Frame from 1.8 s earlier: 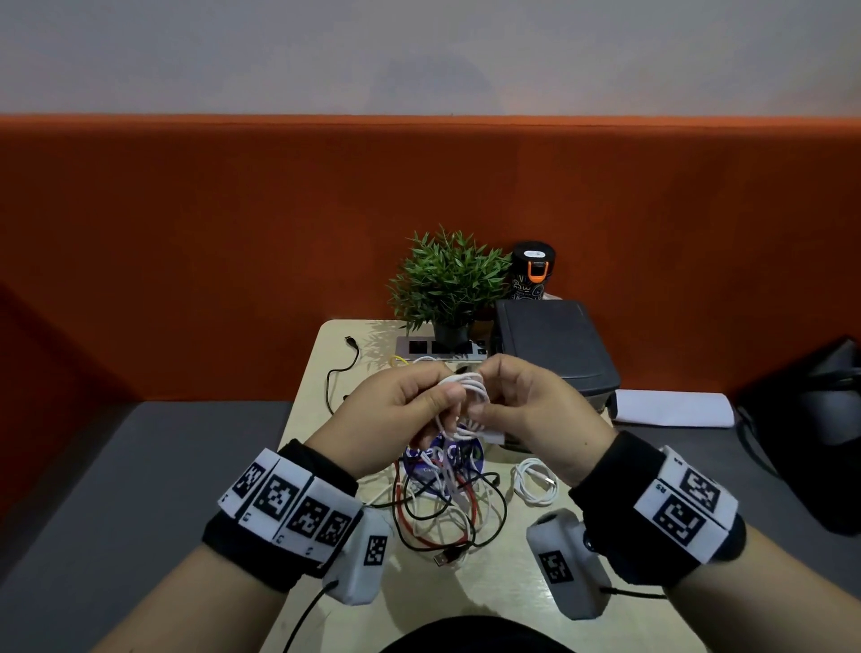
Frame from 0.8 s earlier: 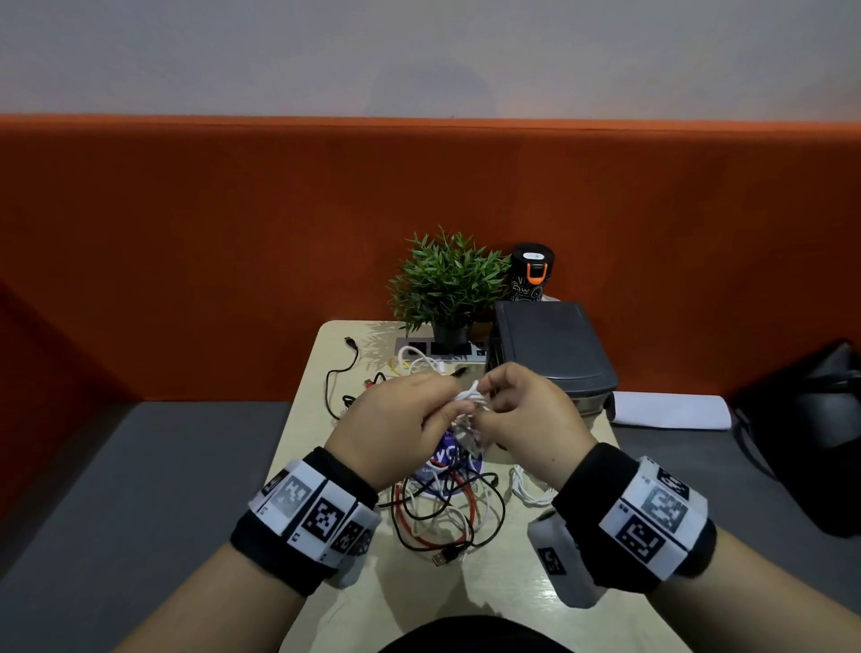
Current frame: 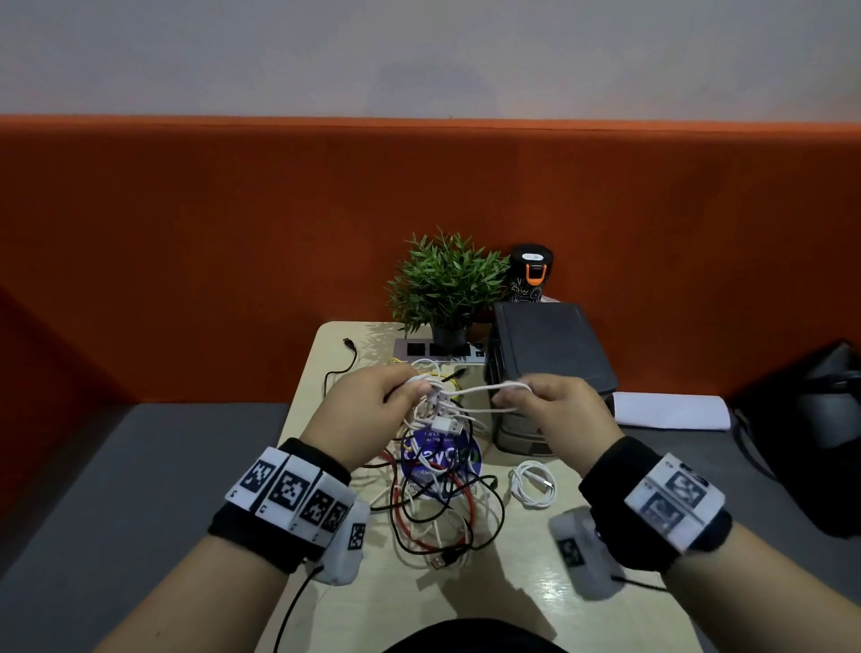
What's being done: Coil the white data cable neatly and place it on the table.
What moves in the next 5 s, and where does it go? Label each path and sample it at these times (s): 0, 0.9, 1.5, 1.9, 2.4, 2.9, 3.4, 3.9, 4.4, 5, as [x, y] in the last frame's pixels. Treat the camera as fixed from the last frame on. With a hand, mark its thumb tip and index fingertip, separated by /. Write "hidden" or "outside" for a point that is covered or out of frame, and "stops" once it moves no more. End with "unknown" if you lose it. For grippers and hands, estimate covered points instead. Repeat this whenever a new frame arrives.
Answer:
white data cable: [448, 399] [412, 384] [435, 383] [447, 390] [456, 385] [461, 396] [465, 394] [468, 388] [492, 371] [456, 406]
left hand: [425, 378]/[416, 408] [387, 354]/[393, 384] [416, 354]/[422, 385] [419, 357]/[430, 386] [444, 372]/[451, 400] [452, 370]/[459, 385] [471, 396]/[464, 405] [461, 393]/[463, 391] [433, 426]/[420, 421] [409, 354]/[436, 373]
right hand: [509, 386]/[498, 405] [491, 440]/[488, 406] [456, 424]/[450, 439] [466, 412]/[458, 417] [458, 407]/[449, 401] [459, 423]/[465, 412] [463, 421]/[468, 424] [482, 378]/[480, 388] [516, 361]/[512, 372] [476, 397]/[485, 409]

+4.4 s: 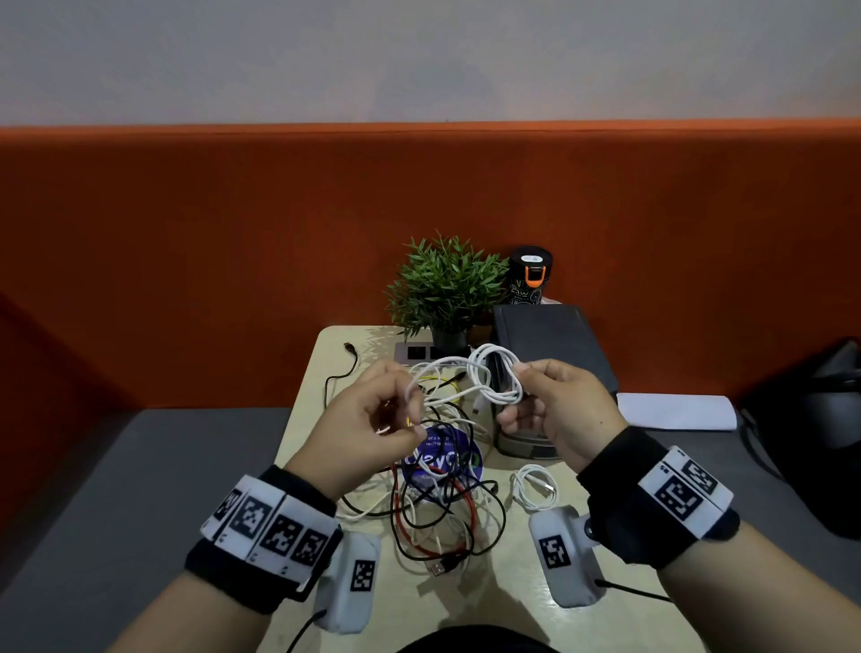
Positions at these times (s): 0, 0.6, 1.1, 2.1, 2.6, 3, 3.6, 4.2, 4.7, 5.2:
white data cable: [488, 376] [452, 412] [450, 414] [449, 438] [449, 433] [465, 432] [451, 421] [440, 439] [442, 456] [444, 449]
left hand: [428, 432]/[415, 428] [403, 361]/[430, 380] [391, 370]/[415, 366] [448, 426]/[456, 401] [450, 417]/[450, 388] [454, 414]/[455, 407] [443, 380]/[433, 375] [413, 373]/[418, 369] [446, 422]/[452, 436] [443, 444]/[462, 437]
right hand: [513, 365]/[509, 377] [474, 402]/[482, 414] [469, 394]/[476, 407] [461, 411]/[465, 419] [458, 413]/[459, 406] [468, 407]/[465, 409] [469, 404]/[471, 410] [453, 425]/[454, 429] [446, 431]/[435, 410] [448, 426]/[445, 425]

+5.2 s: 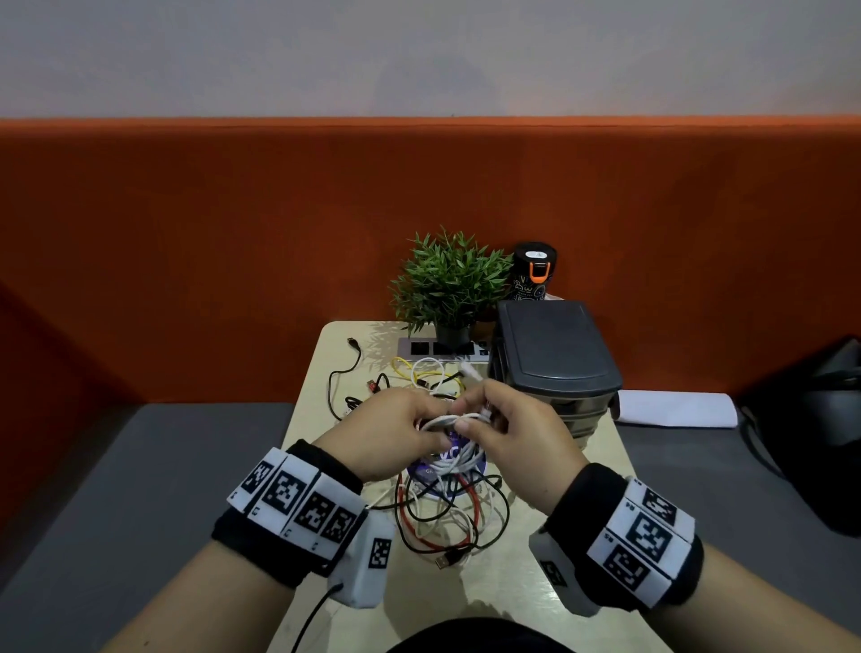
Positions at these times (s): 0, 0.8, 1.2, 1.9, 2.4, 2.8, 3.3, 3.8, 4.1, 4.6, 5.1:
white data cable: [451, 442] [451, 442] [459, 445] [477, 440] [467, 428] [464, 425] [463, 421] [466, 419] [470, 414] [476, 419] [478, 420]
left hand: [450, 437]/[468, 430] [452, 460]/[454, 450] [462, 442]/[466, 413] [470, 422]/[464, 419] [463, 397]/[463, 398] [455, 397]/[459, 394] [454, 398]/[466, 395] [456, 387]/[474, 382] [453, 382]/[472, 372] [467, 402]/[480, 394] [439, 414]/[478, 401]
right hand: [455, 419]/[453, 418] [453, 422]/[458, 419] [464, 434]/[467, 425] [477, 422]/[473, 411] [464, 425]/[462, 387] [496, 391]/[473, 383] [504, 400]/[491, 378] [468, 434]/[458, 426] [453, 448]/[448, 432] [466, 423]/[461, 413] [478, 421]/[467, 404]

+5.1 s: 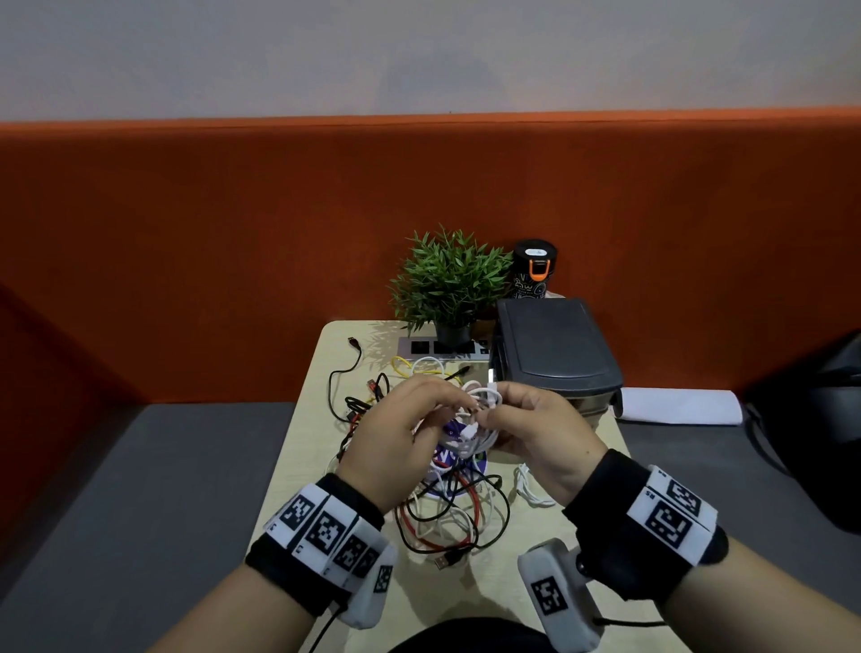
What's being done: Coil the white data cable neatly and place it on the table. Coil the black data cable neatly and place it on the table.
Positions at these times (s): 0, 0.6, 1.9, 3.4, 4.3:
white data cable: [475, 420] [473, 407] [455, 406] [551, 532] [527, 537]
black data cable: [444, 516] [444, 516] [444, 516] [450, 529] [448, 445]
left hand: [436, 415]/[474, 401] [452, 402]/[470, 361] [433, 387]/[441, 360] [443, 501]/[453, 500] [438, 429]/[444, 436]
right hand: [475, 421]/[464, 404] [468, 413]/[479, 392] [476, 410]/[472, 424] [570, 536]/[576, 543] [496, 387]/[488, 390]

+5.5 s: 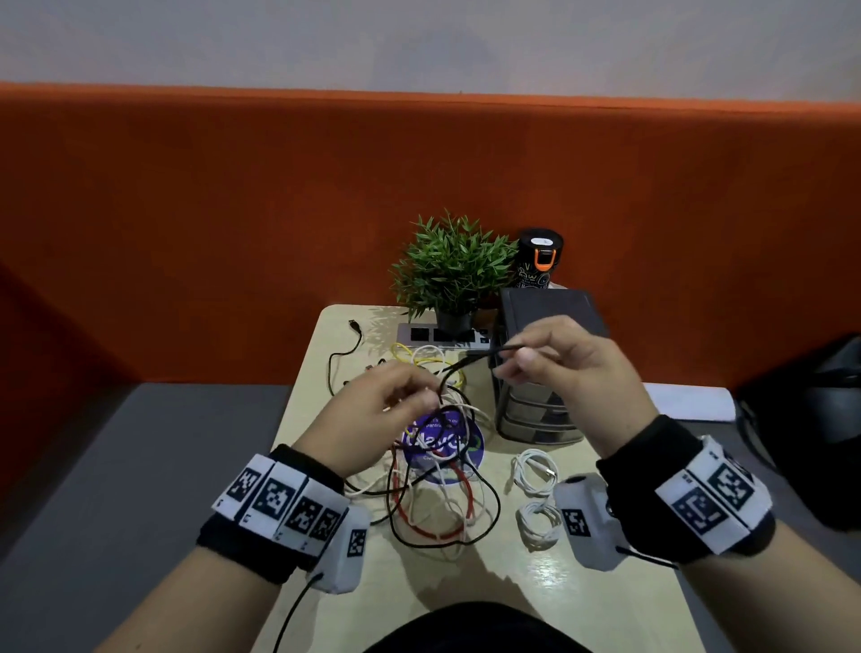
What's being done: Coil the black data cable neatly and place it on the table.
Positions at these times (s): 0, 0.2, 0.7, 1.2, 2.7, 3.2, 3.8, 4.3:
black data cable: [460, 390] [464, 396] [482, 406] [479, 411] [456, 438] [468, 397] [469, 383] [464, 401]
left hand: [435, 397]/[448, 388] [447, 373]/[478, 362] [467, 381]/[491, 350] [456, 361]/[484, 394] [439, 382]/[459, 387] [438, 348]/[469, 387] [382, 316]/[394, 354] [441, 333]/[440, 369]
right hand: [515, 355]/[508, 357] [504, 357]/[496, 374] [491, 377]/[483, 359] [473, 367]/[468, 361] [446, 419]/[433, 412] [466, 361]/[472, 358] [509, 332]/[481, 345] [479, 352]/[443, 342]

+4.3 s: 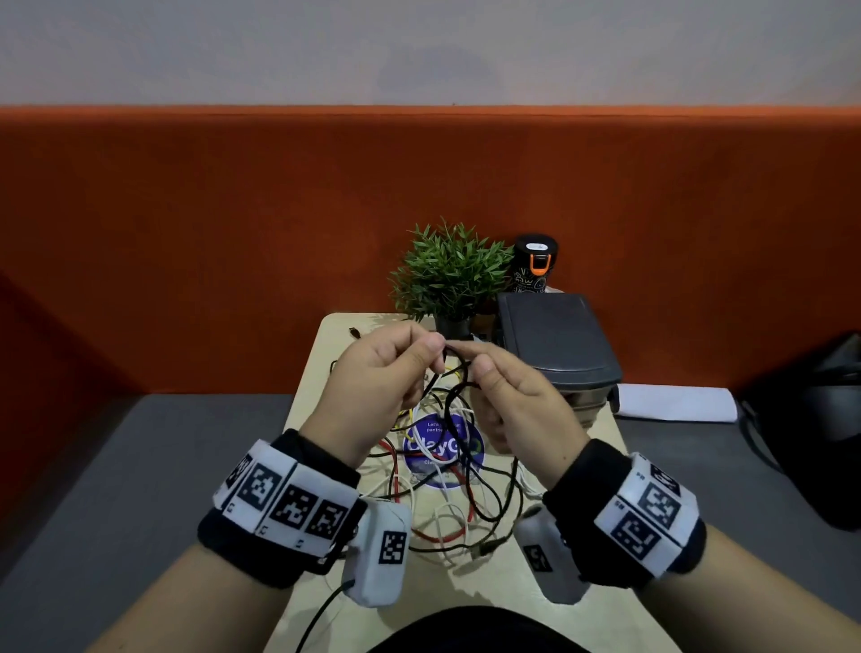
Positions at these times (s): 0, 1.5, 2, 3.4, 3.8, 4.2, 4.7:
black data cable: [457, 401] [434, 371] [435, 370] [454, 401] [450, 401] [440, 403] [421, 399]
left hand: [435, 336]/[435, 371] [412, 300]/[421, 338] [381, 310]/[391, 349] [408, 346]/[418, 376] [421, 355]/[432, 380] [420, 348]/[432, 370] [394, 341]/[404, 366]
right hand: [473, 354]/[439, 345] [432, 399]/[431, 378] [475, 371]/[462, 375] [500, 342]/[482, 356] [541, 327]/[530, 339] [525, 361]/[520, 362] [485, 367]/[481, 356]

